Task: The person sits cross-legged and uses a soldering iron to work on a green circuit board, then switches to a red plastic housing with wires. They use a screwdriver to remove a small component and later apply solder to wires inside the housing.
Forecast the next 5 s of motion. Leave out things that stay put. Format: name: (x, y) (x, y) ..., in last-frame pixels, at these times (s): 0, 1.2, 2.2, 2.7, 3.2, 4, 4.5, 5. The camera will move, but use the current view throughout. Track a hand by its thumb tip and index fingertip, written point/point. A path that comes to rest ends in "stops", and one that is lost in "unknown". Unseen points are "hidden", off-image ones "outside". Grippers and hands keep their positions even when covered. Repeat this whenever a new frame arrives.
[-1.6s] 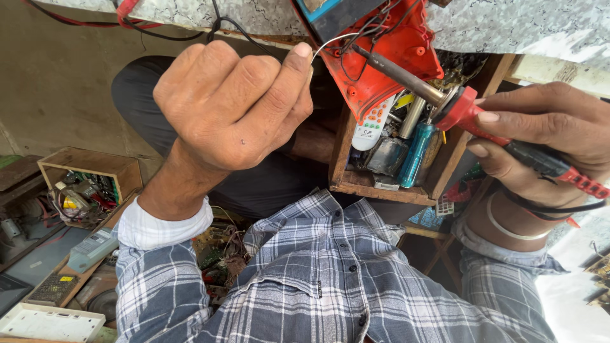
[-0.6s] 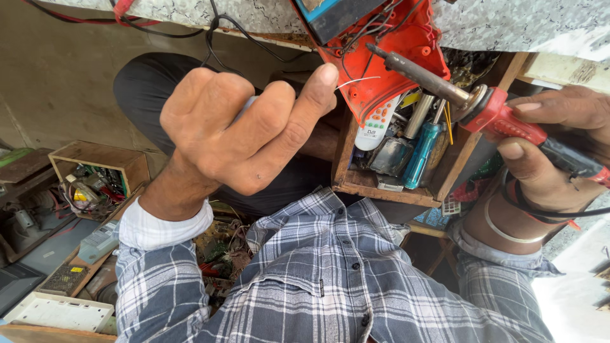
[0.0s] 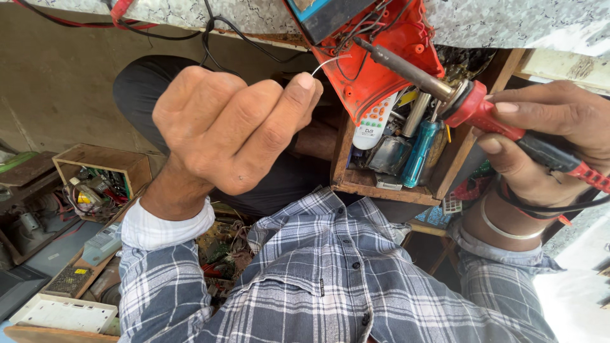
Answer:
red-handled soldering iron: (474, 108) (473, 101) (477, 98) (475, 96) (472, 103) (506, 99) (538, 112) (532, 114)
thin silver solder wire: (325, 63) (329, 62) (329, 62) (328, 61) (325, 62) (335, 70) (353, 314) hidden
left hand: (299, 77)/(306, 76) (314, 70)/(315, 66) (308, 72)/(318, 62) (310, 69)/(317, 61) (306, 71)/(313, 65) (322, 83)/(324, 77) (298, 342)/(296, 331) (269, 306)/(279, 304)
right hand: (485, 135)/(511, 107) (486, 125)/(507, 102) (511, 120)/(516, 98) (509, 119)/(518, 97) (492, 130)/(515, 103) (531, 134)/(545, 104) (581, 149)/(580, 118) (573, 146)/(579, 118)

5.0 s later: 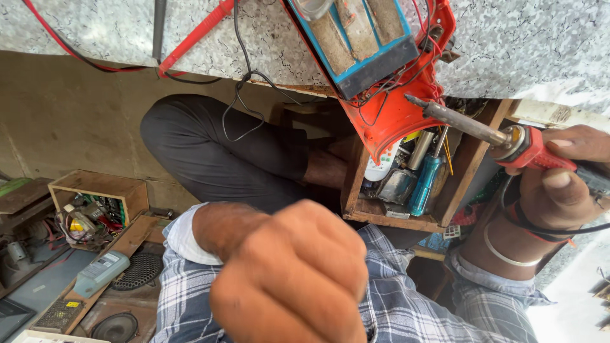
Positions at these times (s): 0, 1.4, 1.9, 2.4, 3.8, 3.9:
red-handled soldering iron: (519, 147) (496, 145) (501, 144) (493, 154) stops
thin silver solder wire: hidden (359, 141) (357, 141) (357, 137) (357, 129) (357, 129)
left hand: (312, 334)/(313, 331) (361, 145)/(349, 142) (359, 141)/(347, 139) (363, 138)/(349, 135) (363, 129)/(350, 125) (363, 129)/(350, 125)
right hand: (558, 176)/(561, 151) (532, 174)/(540, 145) (539, 169)/(543, 146) (515, 187)/(537, 156) stops

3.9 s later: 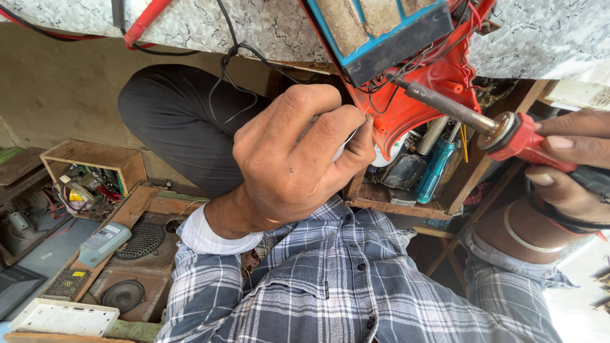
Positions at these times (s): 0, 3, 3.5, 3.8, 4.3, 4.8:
red-handled soldering iron: (513, 137) outside outside outside (564, 148) (523, 145)
right hand: (527, 172)/(557, 140) outside outside outside (590, 188)/(600, 153) (535, 170)/(561, 146)

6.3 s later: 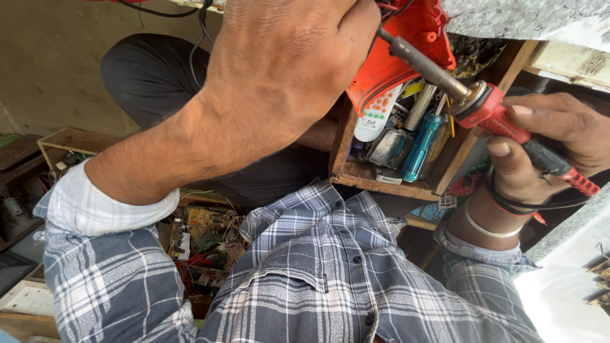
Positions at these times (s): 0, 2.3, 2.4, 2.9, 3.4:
red-handled soldering iron: (484, 109) (474, 96) (477, 91) (466, 99) (482, 109)
left hand: (339, 32)/(338, 25) (333, 13)/(328, 32) (333, 13)/(327, 36) (333, 15)/(325, 38) (322, 21)/(323, 37)
right hand: (494, 134)/(523, 104) (491, 129)/(517, 97) (493, 127)/(517, 97) (478, 133)/(506, 102) (493, 144)/(523, 109)

